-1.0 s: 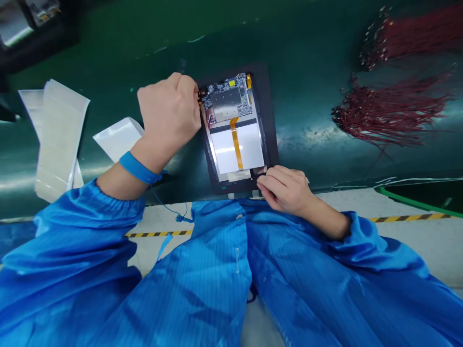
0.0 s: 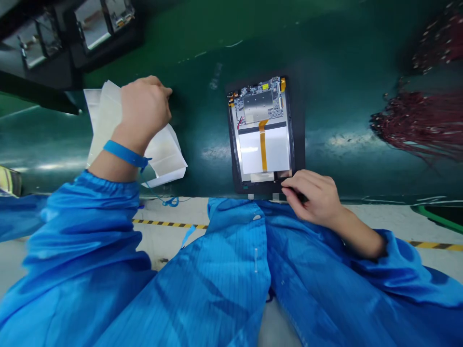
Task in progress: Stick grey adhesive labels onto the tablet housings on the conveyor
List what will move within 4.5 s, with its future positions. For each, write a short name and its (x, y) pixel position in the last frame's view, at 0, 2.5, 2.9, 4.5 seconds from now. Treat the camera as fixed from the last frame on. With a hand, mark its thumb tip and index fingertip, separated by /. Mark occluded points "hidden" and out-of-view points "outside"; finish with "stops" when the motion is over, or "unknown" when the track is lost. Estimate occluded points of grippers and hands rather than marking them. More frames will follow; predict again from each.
open tablet housing on black foam pad: (105, 19) hidden (284, 122) (280, 122)
right hand: (287, 187)/(284, 189) outside (389, 129)/(377, 133) (287, 181)/(284, 187)

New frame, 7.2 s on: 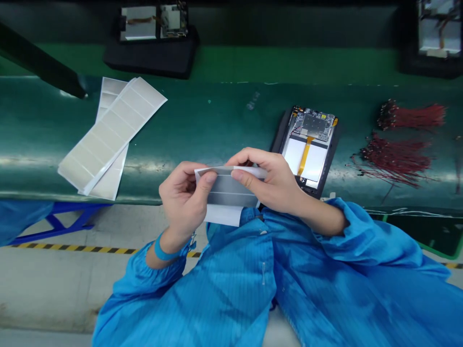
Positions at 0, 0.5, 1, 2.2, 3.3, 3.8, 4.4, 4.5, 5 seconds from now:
curled white backing sheet with grey labels: (228, 191) (226, 197) (207, 147) stops
grey adhesive label strip: (226, 173) (225, 170) (334, 162) (300, 176) stops
left hand: (216, 171)/(210, 175) (222, 174)/(209, 144) (248, 193)/(240, 156) (287, 189)/(301, 179) (286, 189)/(297, 176) (276, 159)/(278, 155) (280, 113)/(273, 116) (281, 114)/(274, 116) (263, 103)/(257, 104)
right hand: (228, 173)/(228, 173) (241, 168)/(237, 176) (350, 163)/(343, 171) (306, 176)/(308, 180) (314, 189)/(304, 177) (312, 192)/(304, 180) stops

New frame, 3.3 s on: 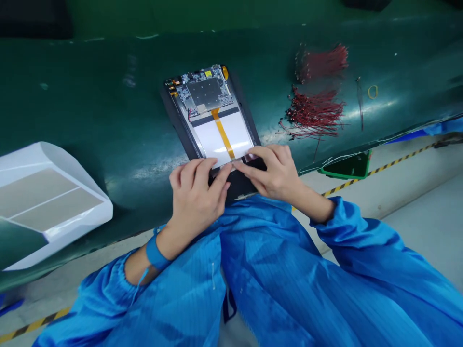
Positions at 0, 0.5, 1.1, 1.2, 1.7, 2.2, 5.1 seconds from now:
open tablet housing on black foam pad: outside outside outside outside outside outside (193, 121)
left hand: (222, 185)/(228, 168) (190, 158)/(193, 151) (176, 89)/(172, 95) (177, 90)/(173, 95) (140, 78)/(137, 80) (61, 100)/(53, 101) (176, 135)/(153, 112)
right hand: (251, 174)/(237, 165) (251, 177)/(237, 169) (252, 179)/(239, 169) (252, 179)/(239, 169) (253, 180)/(239, 169) (252, 180)/(240, 170) (276, 104)/(257, 101)

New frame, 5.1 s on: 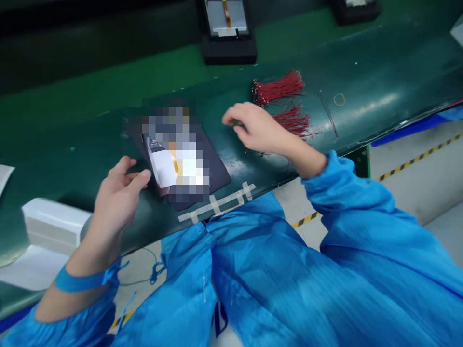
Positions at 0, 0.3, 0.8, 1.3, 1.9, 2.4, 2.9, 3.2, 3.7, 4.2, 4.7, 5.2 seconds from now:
open tablet housing on black foam pad: (176, 154) (170, 152) (166, 157) (169, 158) stops
curled white backing sheet with grey labels: (51, 236) (51, 236) (51, 236) (51, 236) (51, 236) (51, 236) (26, 269) (44, 300) (74, 274) (79, 273) (87, 267) (78, 274)
left hand: (155, 170)/(141, 155) (180, 185)/(177, 176) (184, 190)/(183, 184) (182, 207)/(186, 199) (185, 204)/(193, 194) (92, 217)/(64, 193) outside (50, 279)/(24, 254) (49, 260)/(50, 259) (54, 257)/(46, 262) (67, 253)/(61, 257) (62, 256)/(62, 262)
right hand: (236, 131)/(221, 131) (245, 155)/(243, 159) (201, 184)/(205, 189) (195, 189)/(200, 194) (194, 190)/(200, 194) (192, 189)/(188, 191) (59, 269)/(43, 232) (49, 273)/(54, 252) (94, 233)/(76, 235) (107, 229)/(94, 225) (106, 226)/(97, 228) (107, 229)/(92, 233)

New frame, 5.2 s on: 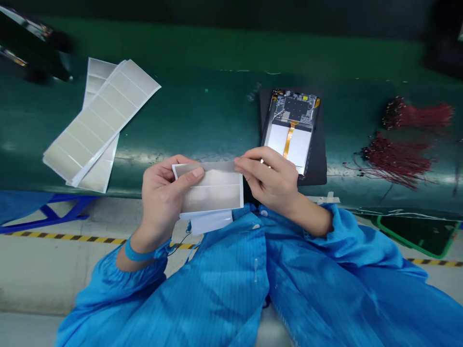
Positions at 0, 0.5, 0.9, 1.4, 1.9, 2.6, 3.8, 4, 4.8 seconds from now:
curled white backing sheet with grey labels: (210, 191) (209, 190) (181, 173) (181, 155) stops
grey adhesive label strip: (218, 167) (217, 165) (232, 145) (285, 128) (280, 166) (278, 164) (278, 166) (277, 165) (288, 172)
grey adhesive label strip: hidden hidden hidden (246, 173) (256, 200) (279, 178) (266, 161) (268, 162) (271, 20)
left hand: (207, 170)/(199, 175) (201, 159)/(201, 169) (176, 134)/(162, 122) (243, 177)/(237, 182) (240, 207)/(257, 179) (263, 191)/(276, 175) (266, 186)/(273, 161) (267, 192)/(273, 161) (277, 104)/(273, 60)
right hand: (244, 168)/(232, 164) (239, 167)/(232, 172) (254, 137)/(247, 145) (313, 130)/(307, 142) (287, 163)/(288, 167) (285, 162)/(286, 167) (289, 179)/(283, 168) (287, 183)/(282, 168) (299, 166)/(321, 140)

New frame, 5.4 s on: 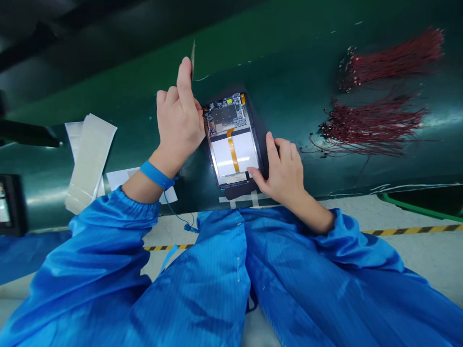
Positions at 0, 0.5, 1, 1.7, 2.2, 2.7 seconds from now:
open tablet housing on black foam pad: (231, 140) (231, 140) (231, 140) (231, 140) (228, 61) outside
grey adhesive label strip: (236, 177) (236, 177) (236, 177) (236, 177) (219, 102) outside
grey adhesive label strip: (193, 58) (177, 61) (165, 89) (149, 125) hidden hidden
left hand: (204, 109)/(182, 65) (201, 110)/(172, 70) unknown
right hand: (247, 169)/(267, 135) (248, 168)/(267, 135) (250, 169)/(268, 135) (263, 161)/(274, 141) (258, 69)/(283, 66) outside

